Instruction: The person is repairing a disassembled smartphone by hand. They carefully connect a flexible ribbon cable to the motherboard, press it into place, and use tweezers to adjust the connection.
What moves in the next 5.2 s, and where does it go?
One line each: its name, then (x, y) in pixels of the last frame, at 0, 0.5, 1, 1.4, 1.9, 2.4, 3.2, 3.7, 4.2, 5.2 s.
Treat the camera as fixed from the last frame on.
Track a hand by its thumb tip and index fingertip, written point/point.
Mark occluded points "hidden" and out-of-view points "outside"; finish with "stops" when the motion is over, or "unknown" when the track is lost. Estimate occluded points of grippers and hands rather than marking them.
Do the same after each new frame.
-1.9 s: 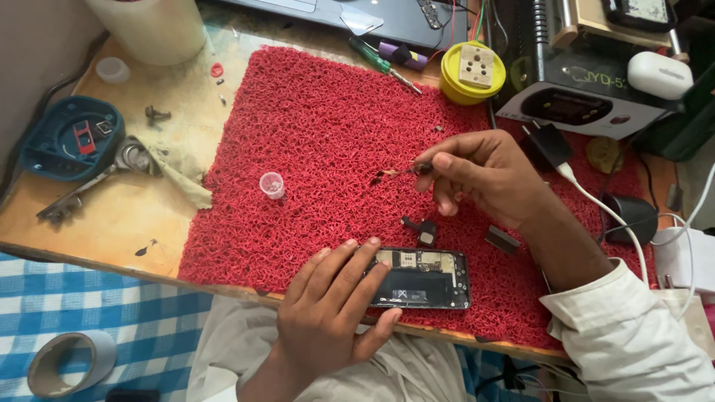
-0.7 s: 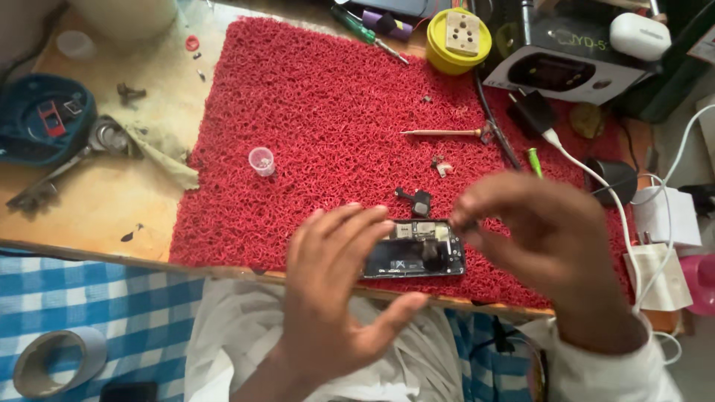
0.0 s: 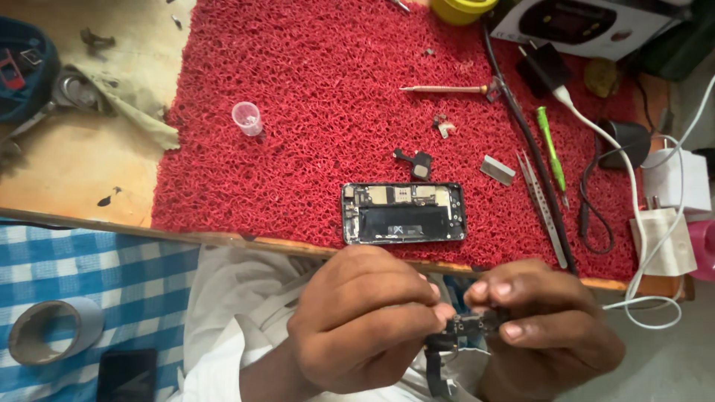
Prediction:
black flex ribbon cable: (460, 332) (470, 338) (468, 332) (469, 334) (475, 343) (483, 346) (466, 330) (462, 296) (465, 307) (448, 292)
left hand: (444, 311)/(436, 312) (446, 347)/(453, 332) (448, 328)/(448, 319) (450, 328)/(453, 321) (451, 348)/(470, 339) (470, 362)/(477, 350) (449, 335)/(455, 316) (447, 297)/(452, 252) (460, 313)/(459, 294) (440, 296)/(443, 293)
right hand: (480, 322)/(508, 322) (476, 331)/(508, 324) (481, 323)/(514, 317) (477, 334)/(514, 320) (469, 331)/(498, 315) (507, 342)/(502, 322) (474, 321)/(486, 304) (453, 314)/(466, 282) (474, 320)/(465, 301) (466, 296)/(452, 290)

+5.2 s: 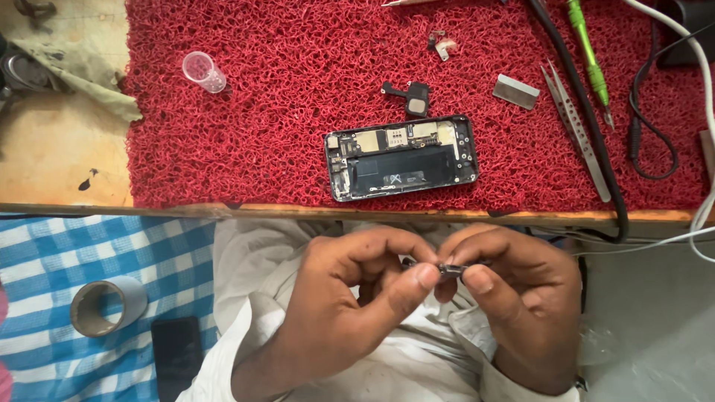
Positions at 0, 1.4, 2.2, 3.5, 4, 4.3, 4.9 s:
black flex ribbon cable: (446, 269) (457, 321) (447, 282) (445, 264) (443, 256) (443, 254) (454, 185)
left hand: (428, 279)/(437, 271) (448, 323)/(444, 307) (434, 265)/(432, 275) (423, 251)/(438, 262) (415, 241)/(430, 249) (420, 251)/(425, 245) (441, 182)/(436, 159)
right hand: (471, 272)/(456, 263) (485, 324)/(472, 312) (473, 284)/(459, 279) (478, 265)/(459, 260) (482, 260)/(463, 247) (472, 263)/(473, 245) (456, 225)/(482, 196)

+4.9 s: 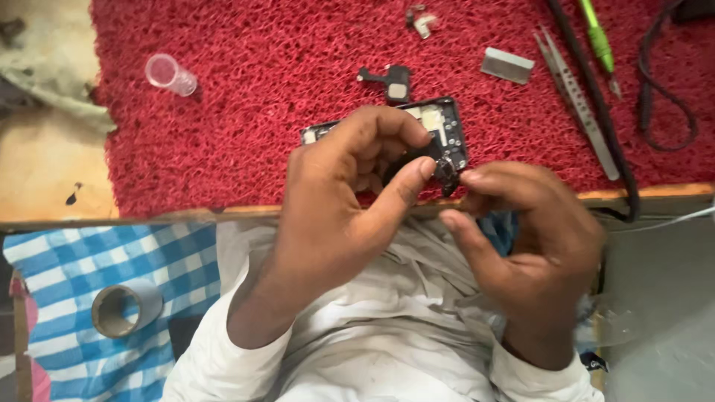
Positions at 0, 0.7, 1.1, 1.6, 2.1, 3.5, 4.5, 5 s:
black flex ribbon cable: (439, 169) (440, 139) (440, 134) (436, 127) (436, 125) (448, 134) stops
left hand: (424, 167)/(418, 141) (414, 138)/(420, 104) (411, 136)/(413, 105) (415, 141)/(421, 91) (416, 131)/(414, 84) (434, 157)/(444, 125) (441, 143)/(444, 130) (422, 168)/(442, 136)
right hand: (448, 211)/(474, 178) (449, 174)/(457, 163) (449, 172)/(455, 157) (447, 165)/(453, 150) (449, 160)/(456, 140) (441, 216)/(468, 152) (436, 221)/(459, 161) (441, 215)/(462, 168)

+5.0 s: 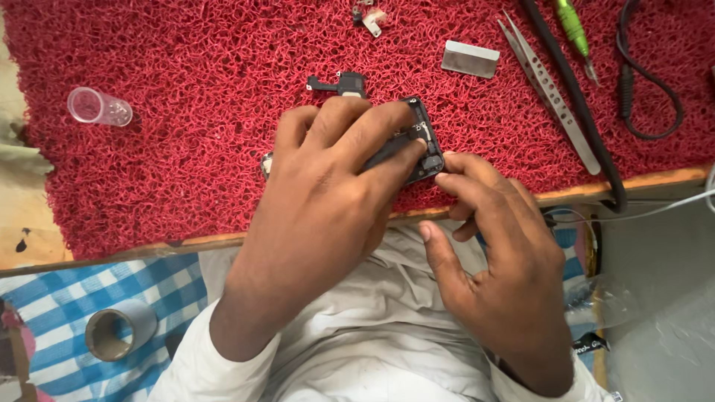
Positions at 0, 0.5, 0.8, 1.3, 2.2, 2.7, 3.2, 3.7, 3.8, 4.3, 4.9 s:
black flex ribbon cable: (422, 140) (421, 140) (422, 142) (424, 142) (424, 144) (428, 140) (427, 140) (418, 141) (415, 139) (405, 133) (402, 130)
left hand: (399, 181)/(417, 144) (396, 186)/(417, 151) (395, 187)/(422, 150) (396, 188)/(422, 155) (394, 188)/(427, 153) (385, 203)/(428, 156) (368, 190)/(416, 146) (369, 185)/(403, 159) (369, 187)/(396, 162) (359, 182)/(391, 149) (358, 177)/(378, 147)
right hand: (426, 227)/(443, 177) (427, 227)/(444, 171) (428, 228)/(445, 173) (427, 229)/(444, 179) (430, 226)/(443, 180) (440, 213)/(461, 202) (439, 216)/(454, 182) (431, 216)/(438, 167) (435, 213)/(433, 164) (447, 208)/(425, 156) (446, 222)/(421, 158)

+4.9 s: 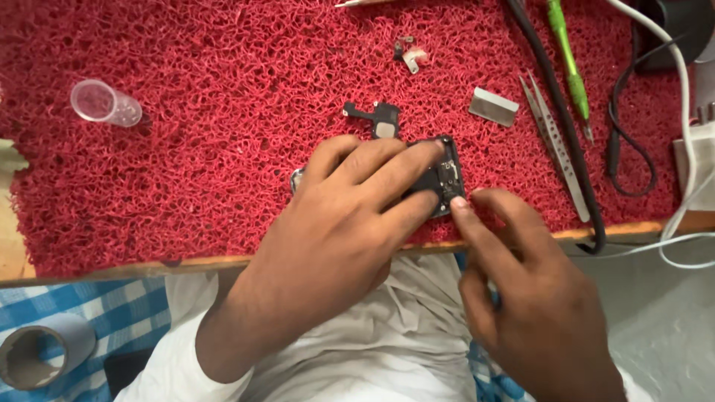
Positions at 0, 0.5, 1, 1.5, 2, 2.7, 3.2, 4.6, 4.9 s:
black flex ribbon cable: (447, 175) (452, 166) (450, 166) (452, 165) (458, 168) (457, 171) (454, 170) (459, 184) (459, 184)
left hand: (403, 217)/(429, 191) (403, 210)/(433, 166) (403, 211)/(430, 161) (419, 191)/(426, 144) (419, 188)/(425, 144) (427, 166)/(456, 110) (428, 165)/(446, 109) (430, 194)/(454, 111) (445, 233)/(462, 133)
right hand: (470, 264)/(458, 203) (479, 242)/(467, 177) (473, 239)/(459, 170) (470, 227)/(459, 167) (484, 244)/(473, 168) (477, 248)/(469, 175) (478, 245)/(468, 172) (483, 243)/(470, 159) (485, 235)/(481, 151)

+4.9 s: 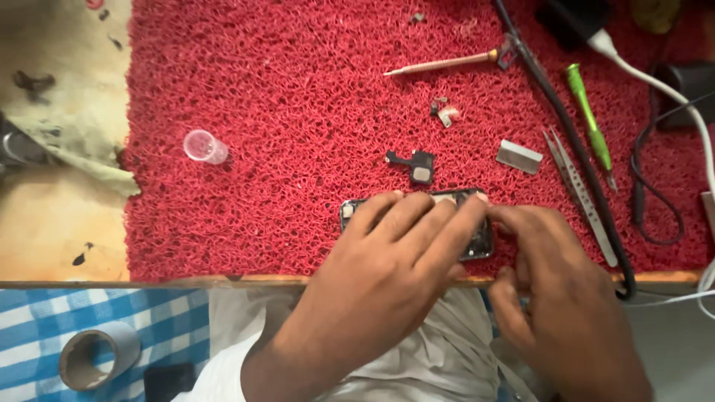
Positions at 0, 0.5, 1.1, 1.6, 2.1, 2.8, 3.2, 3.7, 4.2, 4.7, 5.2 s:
opened smartphone chassis: (416, 227) (416, 227) (389, 215) (386, 218) (393, 229) (389, 243) (386, 235) (384, 228) (385, 225) (385, 222) (386, 218)
black flex ribbon cable: (478, 231) (478, 231) (449, 225) (452, 234) (454, 259) hidden hidden hidden hidden hidden hidden
black loudspeaker module: (418, 166) (418, 166) (486, 171) (487, 188) (453, 211) (466, 235) (465, 249) (446, 262) (444, 268) (440, 265) (425, 268)
left hand: (463, 272)/(476, 191) (442, 284)/(460, 225) (462, 256)/(429, 179) (439, 245)/(442, 209) (435, 262)/(445, 244) (472, 321)/(445, 260) (469, 321)/(440, 259) (457, 309)/(435, 290) (451, 305)/(437, 300) (438, 303)/(435, 292) (421, 306)/(417, 301)
right hand: (502, 280)/(496, 206) (445, 182)/(433, 140) (501, 178)/(502, 146) (506, 184)/(504, 164) (476, 209)/(464, 191) (489, 240)/(483, 210) (486, 259)/(484, 235) (469, 267)/(464, 245) (461, 279)/(460, 236) (464, 279)/(454, 245) (449, 285)/(442, 247)

